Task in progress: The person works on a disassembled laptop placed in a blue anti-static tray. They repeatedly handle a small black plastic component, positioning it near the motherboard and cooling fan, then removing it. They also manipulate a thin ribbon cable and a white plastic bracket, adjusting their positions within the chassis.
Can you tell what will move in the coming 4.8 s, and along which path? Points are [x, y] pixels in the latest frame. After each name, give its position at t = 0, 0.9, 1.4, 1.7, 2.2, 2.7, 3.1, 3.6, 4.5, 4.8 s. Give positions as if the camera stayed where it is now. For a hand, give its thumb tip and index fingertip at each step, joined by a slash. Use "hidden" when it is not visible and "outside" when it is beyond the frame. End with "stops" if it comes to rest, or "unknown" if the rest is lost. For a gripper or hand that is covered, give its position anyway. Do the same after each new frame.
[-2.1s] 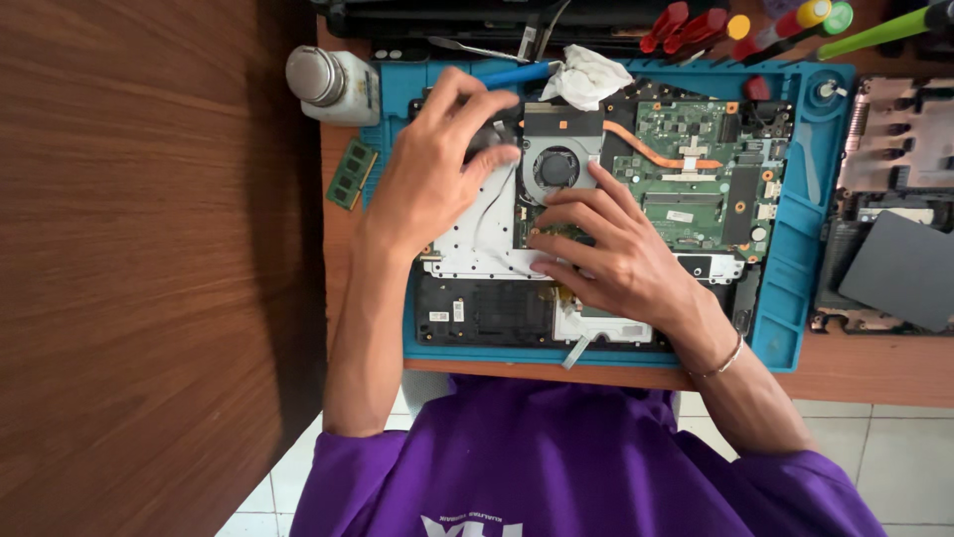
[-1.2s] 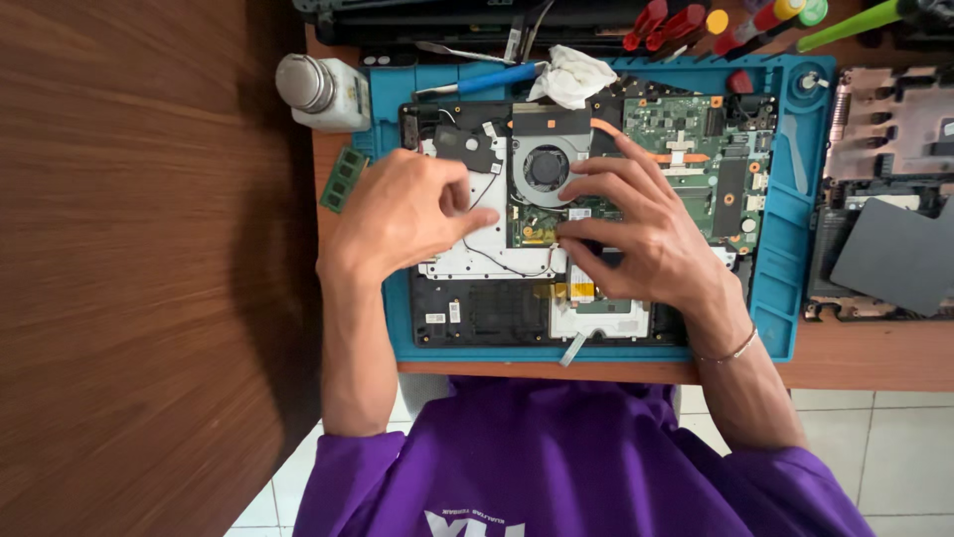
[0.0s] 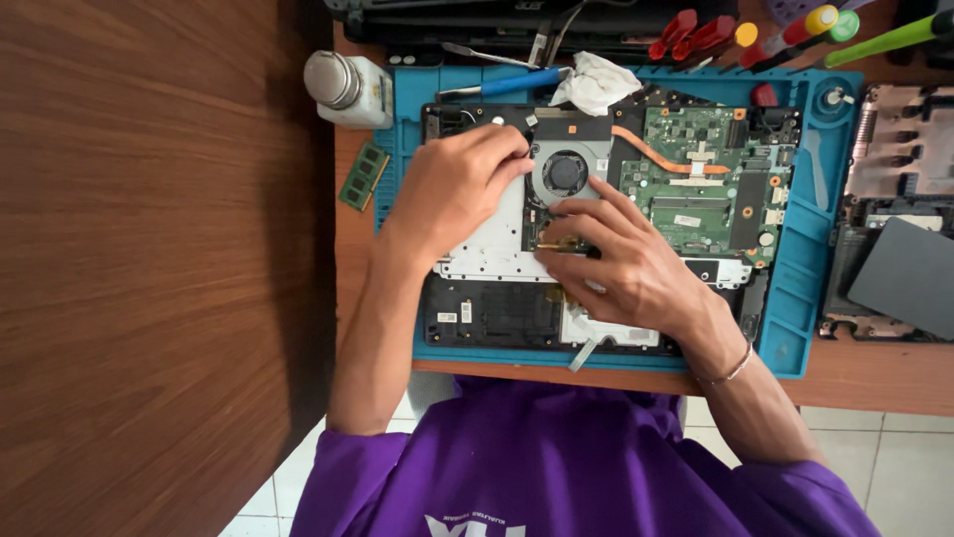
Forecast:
right hand: [557, 276]/[540, 262] [547, 252]/[534, 214] [545, 248]/[534, 207] [542, 251]/[533, 205] [536, 249]/[528, 194] [525, 242]/[527, 183] [534, 244]/[527, 197] [533, 245]/[526, 196] [507, 248]/[528, 182] [503, 247]/[527, 178]

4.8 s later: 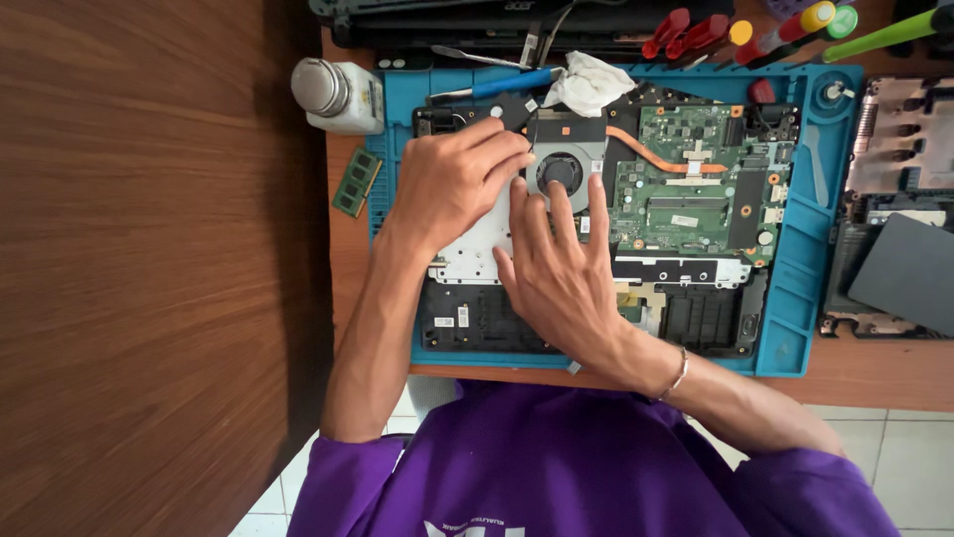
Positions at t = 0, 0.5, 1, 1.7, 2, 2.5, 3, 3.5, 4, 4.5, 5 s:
small black speaker module with wire: [510, 113] [509, 109] [502, 109] [504, 110] [504, 111] [497, 102] [494, 104] [498, 96] stops
left hand: [530, 156]/[524, 152] [520, 141]/[515, 135] [514, 142]/[506, 140] [516, 145]/[508, 139] [516, 143]/[513, 135] [496, 136]/[513, 119] [500, 130]/[517, 125] [510, 128]/[510, 119] [523, 127]/[515, 115] [518, 135]/[520, 120] [517, 129]/[512, 117]
right hand: [500, 250]/[524, 181] [497, 241]/[521, 169] [502, 243]/[521, 176] [509, 236]/[522, 171] [506, 224]/[525, 159] [505, 224]/[526, 154] [508, 226]/[523, 155] [508, 225]/[525, 153] [509, 231]/[525, 159] [508, 219]/[526, 147] [511, 222]/[523, 151]

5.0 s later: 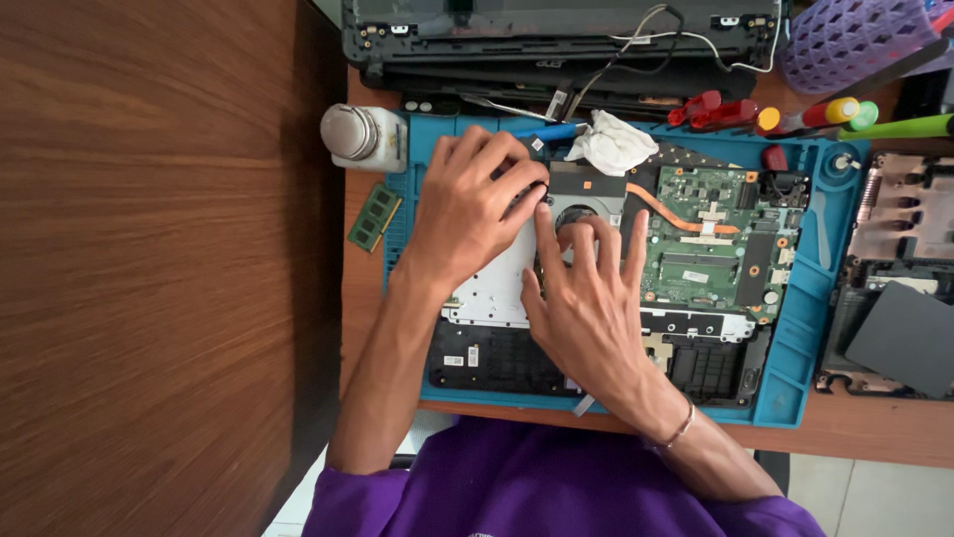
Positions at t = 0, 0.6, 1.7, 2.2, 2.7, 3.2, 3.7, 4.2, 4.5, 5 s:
left hand: [541, 188]/[537, 177] [522, 206]/[538, 202] [518, 201]/[537, 189] [520, 205]/[539, 199] [520, 207]/[546, 201] [505, 215]/[543, 205] [513, 215]/[541, 201] [520, 210]/[541, 194] [519, 213]/[540, 193] [513, 191]/[498, 157]
right hand: [528, 277]/[546, 210] [530, 272]/[548, 206] [532, 266]/[548, 200] [529, 276]/[541, 212] [564, 166]/[562, 140] [554, 151]/[545, 121] [550, 153]/[544, 120] [554, 153]/[547, 121] [555, 160]/[546, 123] [551, 158]/[548, 133]

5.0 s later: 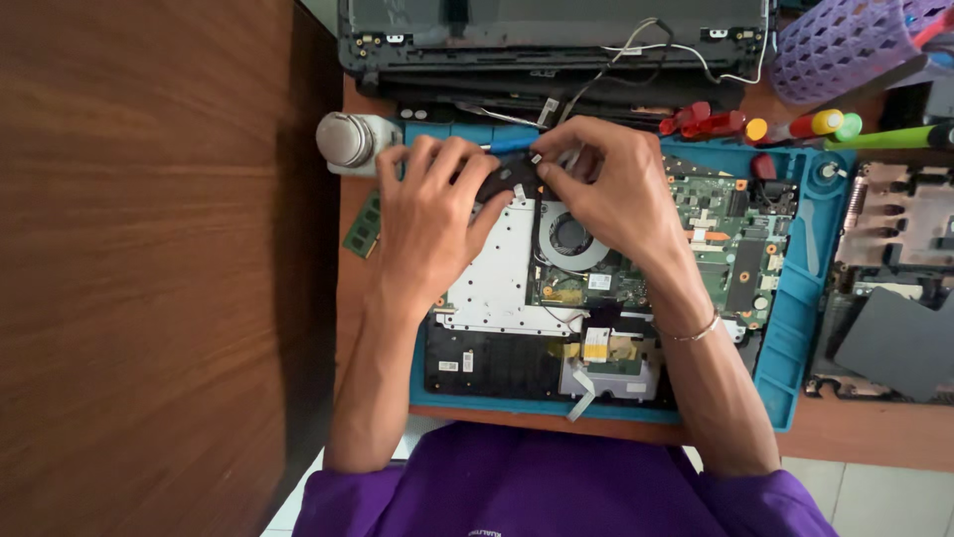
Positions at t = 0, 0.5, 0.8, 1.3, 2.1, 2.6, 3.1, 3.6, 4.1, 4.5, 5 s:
small black speaker module with wire: [508, 176] [508, 166] [506, 167] [496, 169] [487, 168] [496, 178] [494, 168] [503, 183] [495, 183] [488, 178] [496, 181]
left hand: [508, 199]/[493, 166] [496, 176]/[496, 157] [497, 175]/[494, 155] [475, 170]/[482, 147] [462, 159]/[469, 137] [474, 175]/[483, 148] [462, 168]/[463, 150] [470, 201]/[472, 189] [473, 203]/[486, 146] [456, 192]/[471, 147] [479, 205]/[481, 164]
right hand: [545, 168]/[542, 143] [539, 173]/[542, 153] [535, 174]/[543, 156] [546, 175]/[540, 152] [543, 193]/[538, 145] [554, 196]/[542, 153] [553, 188]/[545, 145] [539, 205]/[533, 163] [533, 204]/[535, 172] [534, 191]/[534, 154] [567, 169]/[553, 138]

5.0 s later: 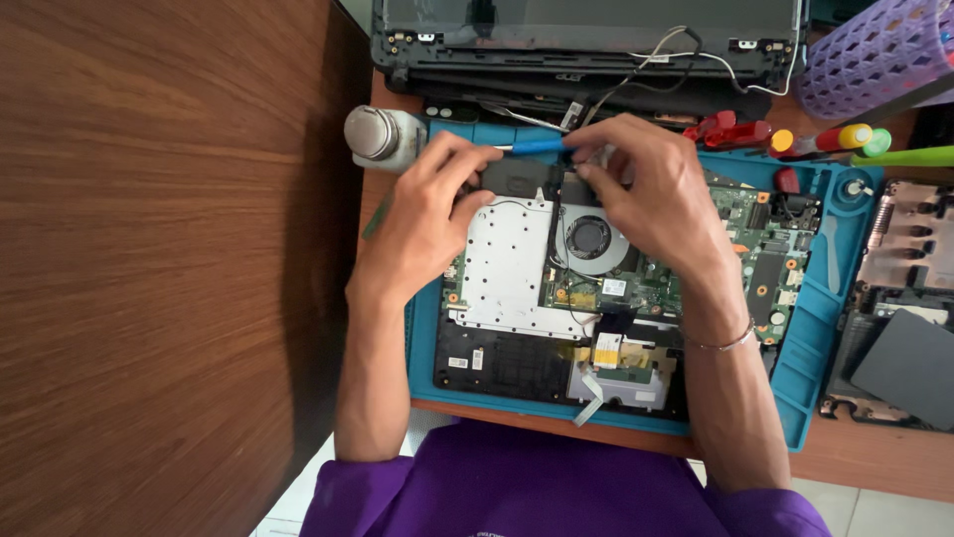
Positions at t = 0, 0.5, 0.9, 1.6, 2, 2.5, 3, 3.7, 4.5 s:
small black speaker module with wire: [513, 178] [503, 188] [501, 192] [504, 204] [504, 194] [512, 182] [511, 190] [485, 281] [457, 364]
left hand: [494, 201]/[499, 161] [479, 202]/[491, 162] [475, 216]/[482, 176] [461, 204]/[466, 193] [437, 168]/[444, 154] [500, 206]/[501, 159] [494, 213]/[499, 166] [486, 313]/[461, 277] [459, 388]/[435, 361]
right hand: [583, 169]/[571, 138] [579, 176]/[568, 149] [548, 209]/[548, 169] [529, 225]/[537, 188] [537, 207]/[535, 172] [541, 196]/[542, 164] [542, 206]/[544, 167] [531, 239]/[524, 223] [517, 323]/[505, 312]

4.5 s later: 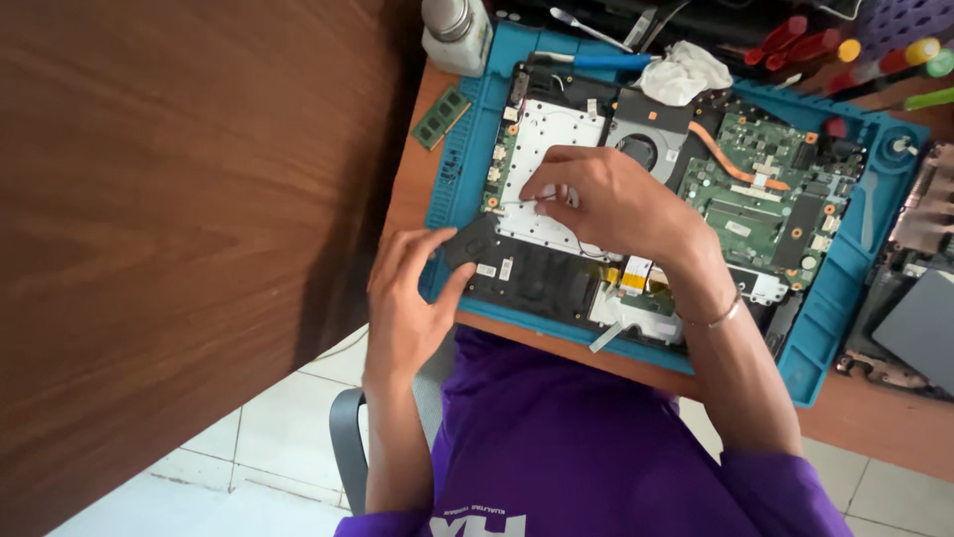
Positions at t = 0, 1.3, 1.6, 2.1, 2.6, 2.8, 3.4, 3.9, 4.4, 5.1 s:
small black speaker module with wire: [471, 240] [493, 259] [493, 256] [493, 255] [493, 254] [491, 253] [491, 252] [491, 249] [485, 251] [493, 257]
left hand: [469, 265]/[450, 232] [463, 281]/[466, 267] [473, 277]/[477, 252] [480, 275]/[482, 245] [481, 270]/[481, 244] [479, 270]/[479, 242] [471, 263]/[472, 241] [480, 263]/[476, 234] [497, 259]/[482, 214] [509, 265]/[484, 236]
right hand: [536, 208]/[526, 196] [497, 293]/[512, 229] [495, 289]/[508, 228] [489, 292]/[505, 230] [489, 289]/[508, 231] [486, 290]/[507, 230] [486, 287]/[505, 226] [491, 281]/[506, 224] [496, 285]/[505, 227] [532, 200]/[534, 192]

